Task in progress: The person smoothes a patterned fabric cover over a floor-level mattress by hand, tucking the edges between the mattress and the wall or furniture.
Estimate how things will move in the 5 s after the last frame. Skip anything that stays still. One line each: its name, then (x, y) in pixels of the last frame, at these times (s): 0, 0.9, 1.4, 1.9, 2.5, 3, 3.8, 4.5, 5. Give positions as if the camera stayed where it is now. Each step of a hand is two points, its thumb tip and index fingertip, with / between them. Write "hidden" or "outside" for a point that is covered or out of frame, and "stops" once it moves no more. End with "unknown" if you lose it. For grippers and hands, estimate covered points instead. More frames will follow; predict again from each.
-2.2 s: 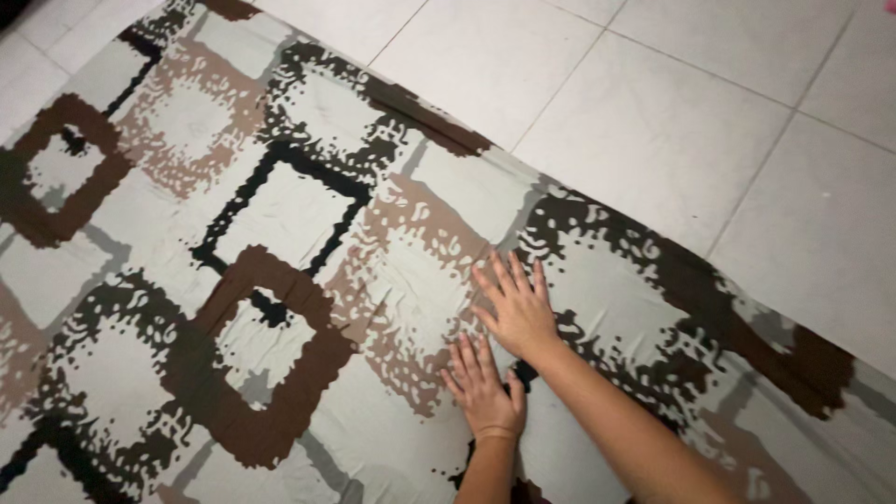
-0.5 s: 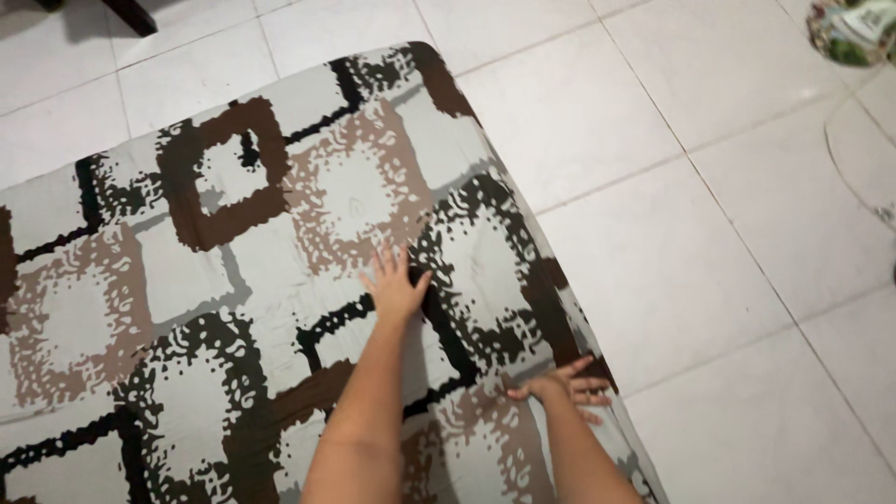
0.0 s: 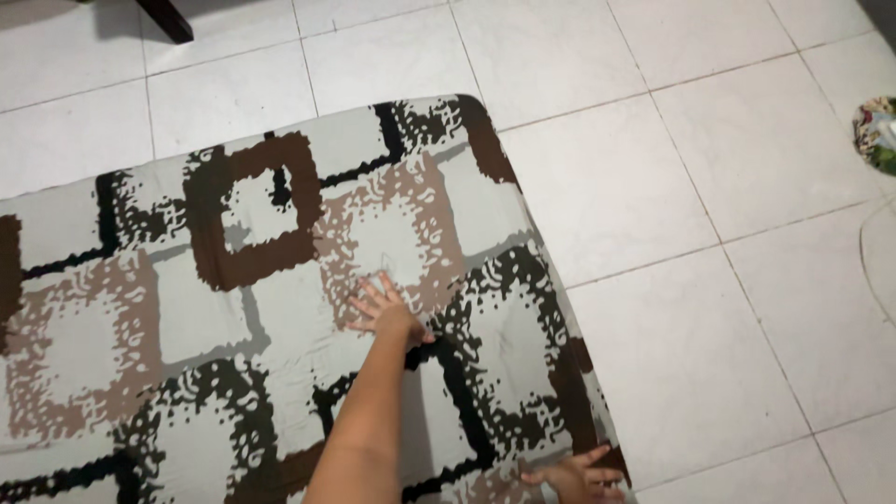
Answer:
patterned fabric mattress cover: (280, 329) (207, 401) outside outside outside outside outside outside outside
left hand: (433, 338)/(377, 273) (441, 367)/(405, 303) (406, 407)/(352, 384) outside/(424, 499) outside outside outside outside outside
right hand: (522, 472)/(619, 449) (508, 474)/(559, 419) (531, 490)/(561, 451) (514, 474)/(519, 449) (490, 463)/(506, 415) outside outside outside outside

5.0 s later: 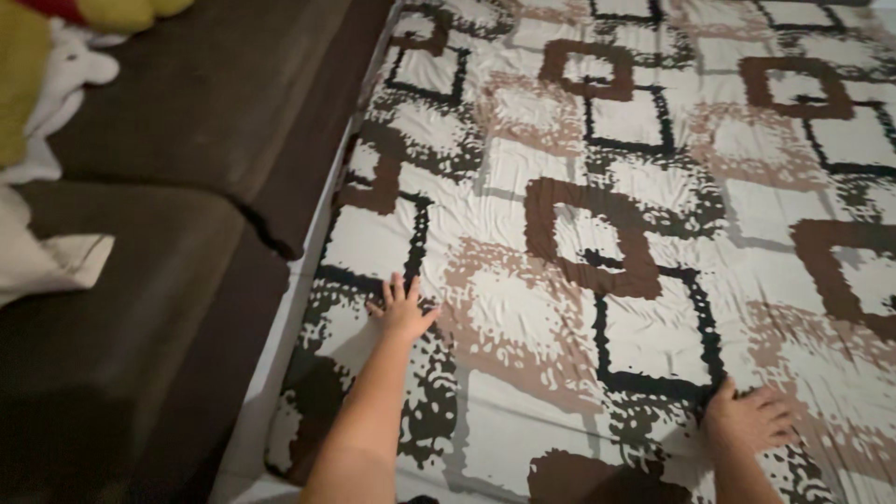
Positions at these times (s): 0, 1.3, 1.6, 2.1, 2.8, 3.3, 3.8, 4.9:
patterned fabric mattress cover: (616, 224) (607, 220) (607, 217) (618, 216) (620, 212) (640, 227) (641, 235) (646, 218)
left hand: (440, 313)/(416, 277) (406, 293)/(403, 280) (414, 299)/(414, 293) (411, 302)/(412, 302) (408, 298)/(411, 295) (371, 288)/(375, 277) (321, 325)/(316, 328) (398, 303)/(401, 300)
right hand: (728, 368)/(783, 381) (599, 348)/(624, 328) (594, 351)/(619, 330) (602, 352)/(625, 328) (603, 355)/(625, 333) (604, 358)/(628, 335) (604, 359)/(628, 337) (618, 367)/(640, 345)

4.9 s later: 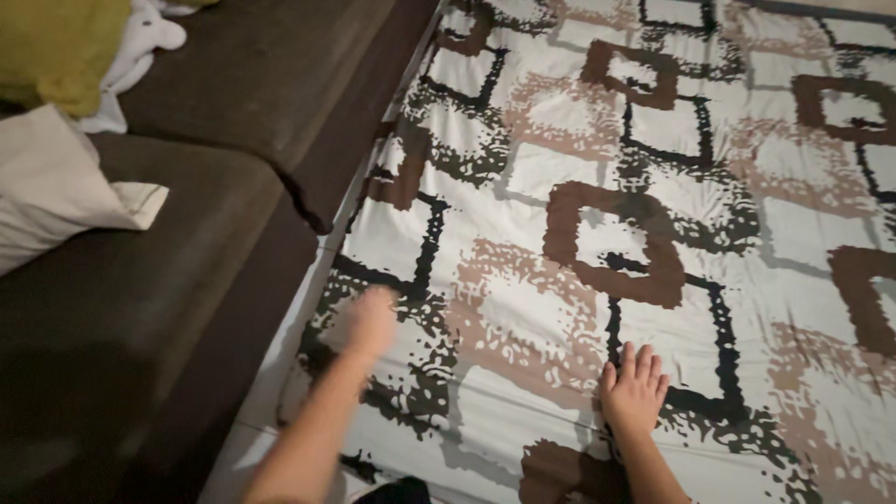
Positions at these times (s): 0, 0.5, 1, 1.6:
patterned fabric mattress cover: (637, 217) (635, 210) (596, 191) (573, 193)
left hand: (386, 306)/(390, 302) (432, 303)/(417, 274) (363, 301)/(340, 278) (352, 307)/(332, 281)
right hand: (609, 367)/(631, 345) (511, 355)/(509, 325) (627, 271)/(665, 263) (428, 265)/(421, 239)

